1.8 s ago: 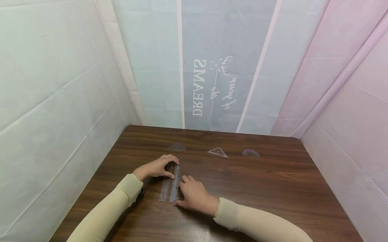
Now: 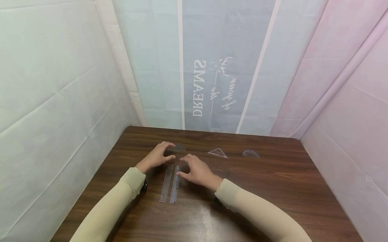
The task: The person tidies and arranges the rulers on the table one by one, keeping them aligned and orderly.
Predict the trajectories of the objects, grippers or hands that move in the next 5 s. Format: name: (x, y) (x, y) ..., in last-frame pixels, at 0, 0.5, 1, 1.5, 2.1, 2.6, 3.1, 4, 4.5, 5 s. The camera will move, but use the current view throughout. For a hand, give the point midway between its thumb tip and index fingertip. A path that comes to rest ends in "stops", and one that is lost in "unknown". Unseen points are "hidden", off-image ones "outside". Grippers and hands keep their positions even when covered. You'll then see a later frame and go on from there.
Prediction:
right hand: (180, 168) (183, 157) (183, 151) (183, 149) (183, 151) (183, 150) (183, 151) (183, 151) (184, 152) (186, 153)

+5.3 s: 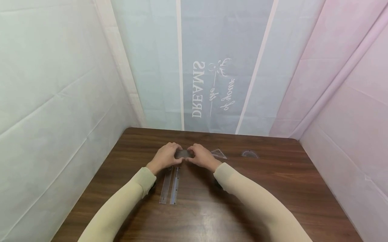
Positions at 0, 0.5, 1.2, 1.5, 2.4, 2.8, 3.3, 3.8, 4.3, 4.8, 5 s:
clear plastic protractor: (184, 154) (188, 160) (191, 171) (192, 176) (193, 191) (193, 195) stops
left hand: (184, 155) (189, 161) (193, 172) (193, 178) (193, 192) (193, 197) stops
right hand: (189, 156) (194, 163) (199, 174) (200, 180) (200, 195) (199, 199) stops

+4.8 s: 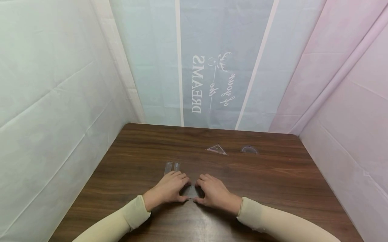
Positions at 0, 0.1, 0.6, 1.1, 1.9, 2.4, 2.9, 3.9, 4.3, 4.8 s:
left hand: (191, 194) (191, 194) (191, 194) (191, 194) (195, 189) (201, 180) (213, 172) (231, 164) (235, 160) (242, 155)
right hand: (198, 197) (198, 196) (198, 196) (198, 196) (199, 193) (206, 185) (218, 174) (239, 164) (248, 159) (257, 154)

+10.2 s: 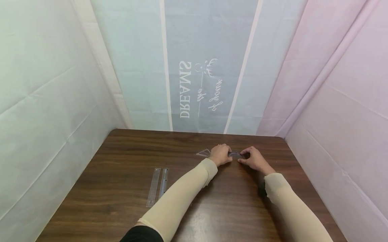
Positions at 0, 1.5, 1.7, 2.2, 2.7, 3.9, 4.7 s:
purple-tinted clear protractor: (236, 155) (218, 159) (215, 161) (208, 170) (205, 177) (202, 193) (201, 197)
left hand: (235, 156) (217, 161) (214, 163) (207, 171) (205, 178) (201, 194) (200, 199)
right hand: (243, 158) (226, 163) (223, 164) (216, 173) (214, 181) (211, 196) (209, 200)

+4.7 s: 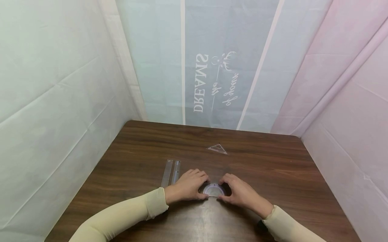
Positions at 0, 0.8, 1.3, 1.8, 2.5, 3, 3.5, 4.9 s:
left hand: (211, 192) (212, 196) (212, 196) (212, 196) (212, 196) (212, 195) (212, 190) (217, 154)
right hand: (221, 194) (221, 198) (222, 198) (222, 197) (222, 198) (222, 197) (222, 190) (227, 154)

